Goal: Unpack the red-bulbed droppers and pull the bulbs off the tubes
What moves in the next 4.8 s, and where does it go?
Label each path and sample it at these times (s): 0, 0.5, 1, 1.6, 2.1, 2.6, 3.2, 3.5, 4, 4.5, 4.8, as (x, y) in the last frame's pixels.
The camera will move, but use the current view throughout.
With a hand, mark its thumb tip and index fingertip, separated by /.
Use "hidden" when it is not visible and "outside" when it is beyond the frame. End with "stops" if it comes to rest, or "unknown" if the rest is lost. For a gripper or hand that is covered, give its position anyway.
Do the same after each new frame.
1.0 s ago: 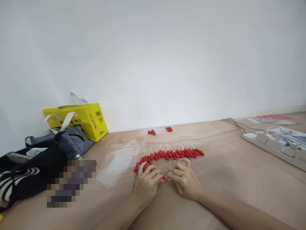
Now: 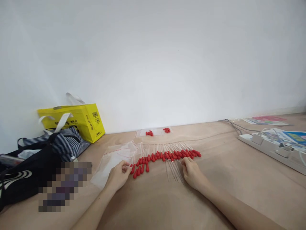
red dropper bulb: hidden hidden hidden (152, 161) (158, 178) (159, 182) (145, 171) (124, 166) hidden hidden hidden
clear dropper tube: hidden hidden hidden (160, 156) (166, 175) (165, 181) (171, 166) (183, 160) (182, 168) hidden hidden
left hand: (131, 166)/(130, 167) (132, 162)/(133, 162) (169, 158)/(166, 156) (150, 164)/(152, 160) (156, 182)/(160, 177) (157, 181)/(158, 185) (144, 172)/(147, 171) (128, 164)/(130, 159) (138, 164)/(139, 160) (150, 159)/(147, 161) (150, 157)/(146, 161)
right hand: (186, 166)/(182, 167) (180, 163)/(178, 168) (187, 154)/(186, 160) (181, 161)/(179, 157) (168, 177)/(163, 177) (168, 180)/(165, 182) (175, 170)/(168, 167) (189, 163)/(182, 159) (187, 167)/(182, 168) (185, 167)/(178, 169) (183, 165)/(177, 165)

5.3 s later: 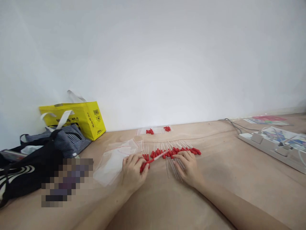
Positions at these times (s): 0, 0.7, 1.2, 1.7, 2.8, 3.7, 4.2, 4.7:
red dropper bulb: (150, 162) (158, 177) (137, 164) (127, 160) hidden hidden hidden hidden
clear dropper tube: (160, 155) (164, 176) (173, 165) (166, 157) hidden hidden hidden hidden
red dropper bulb: hidden hidden hidden hidden hidden (156, 172) (157, 176) (149, 170)
clear dropper tube: hidden hidden hidden hidden hidden (163, 171) (163, 175) (168, 165)
left hand: (147, 163)/(146, 165) (156, 175)/(157, 179) (137, 167)/(139, 170) (128, 162)/(128, 161) (139, 154)/(135, 158) (155, 173)/(157, 170) (155, 175)/(159, 175) (147, 170)/(150, 170)
right hand: (176, 162)/(172, 158) (166, 175)/(163, 177) (176, 167)/(172, 169) (167, 158)/(164, 156) (180, 158)/(178, 158) (165, 171)/(157, 170) (164, 175)/(161, 176) (172, 169)/(166, 167)

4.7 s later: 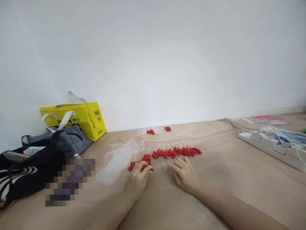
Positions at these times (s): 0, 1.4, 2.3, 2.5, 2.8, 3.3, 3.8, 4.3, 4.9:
red dropper bulb: hidden (141, 150) (160, 175) (160, 176) (156, 173) (141, 151) hidden hidden hidden
clear dropper tube: hidden (144, 144) (165, 175) (165, 176) (164, 173) (156, 161) hidden hidden hidden
red dropper bulb: hidden hidden hidden hidden hidden hidden hidden (143, 149) (158, 171)
clear dropper tube: hidden hidden hidden hidden hidden hidden hidden (146, 141) (164, 171)
left hand: (149, 170)/(152, 169) (142, 149)/(139, 153) (159, 174)/(160, 176) (158, 175)/(159, 178) (152, 172)/(156, 176) (139, 153)/(140, 152) (147, 154)/(145, 155) (145, 148)/(142, 151) (158, 171)/(159, 172)
right hand: (173, 168)/(167, 166) (178, 160)/(176, 163) (169, 174)/(164, 176) (170, 174)/(165, 177) (173, 173)/(168, 174) (166, 170)/(157, 164) (157, 171)/(155, 172) (175, 158)/(171, 159) (168, 170)/(162, 169)

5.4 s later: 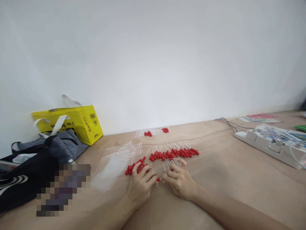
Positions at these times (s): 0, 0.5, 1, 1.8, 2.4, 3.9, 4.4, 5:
red dropper bulb: (158, 180) (147, 170) (137, 154) hidden hidden hidden hidden hidden
clear dropper tube: (164, 180) (168, 169) (155, 166) hidden hidden hidden hidden hidden
red dropper bulb: hidden hidden hidden hidden (141, 153) (153, 176) (131, 157) hidden
clear dropper tube: hidden hidden hidden hidden (145, 144) (165, 175) (180, 161) (179, 168)
left hand: (157, 179)/(157, 181) (146, 170)/(148, 172) (137, 156)/(136, 154) (146, 158)/(143, 160) (142, 152)/(141, 156) (152, 175)/(155, 177) (132, 158)/(135, 155) (148, 156)/(146, 158)
right hand: (165, 178)/(164, 180) (174, 170)/(168, 170) (160, 174)/(155, 173) (170, 164)/(168, 166) (179, 166)/(180, 170) (172, 174)/(170, 176) (186, 165)/(180, 163) (182, 163)/(179, 166)

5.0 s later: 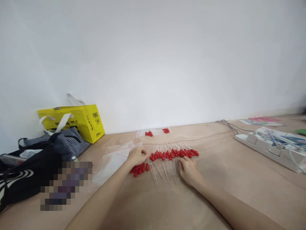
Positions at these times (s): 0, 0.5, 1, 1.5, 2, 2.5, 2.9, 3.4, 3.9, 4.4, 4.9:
red dropper bulb: hidden hidden (153, 176) (157, 178) (158, 181) (158, 182) (133, 159) (131, 162) hidden hidden hidden
clear dropper tube: hidden hidden (162, 172) (162, 178) (163, 181) (163, 182) (181, 160) (182, 166) hidden hidden hidden
left hand: (148, 155)/(146, 157) (157, 150)/(153, 153) (151, 177)/(151, 179) (157, 178)/(159, 178) (154, 179)/(156, 183) (151, 181)/(156, 183) (132, 161)/(136, 159) (133, 160)/(132, 161) (137, 159)/(137, 159) (170, 149)/(165, 150) (157, 164)/(155, 166)
right hand: (181, 163)/(178, 166) (183, 159)/(180, 161) (167, 174)/(164, 165) (167, 177)/(161, 176) (169, 178)/(164, 181) (170, 182)/(166, 184) (187, 162)/(184, 167) (184, 164)/(180, 164) (185, 159)/(181, 162) (186, 160)/(182, 163) (180, 159)/(177, 153)

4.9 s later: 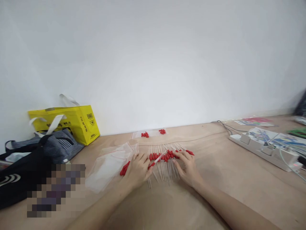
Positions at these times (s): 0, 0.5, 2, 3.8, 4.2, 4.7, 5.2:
red dropper bulb: (151, 165) (150, 180) (126, 160) hidden hidden hidden hidden
clear dropper tube: (160, 157) (157, 178) (179, 160) hidden hidden hidden hidden
left hand: (152, 166)/(150, 168) (148, 179)/(148, 180) (124, 162)/(128, 157) unknown
right hand: (175, 161)/(172, 154) (161, 178)/(156, 177) (185, 163)/(180, 167) (178, 160)/(175, 158) (161, 178)/(156, 173) (162, 179)/(156, 180) (163, 180)/(159, 183)

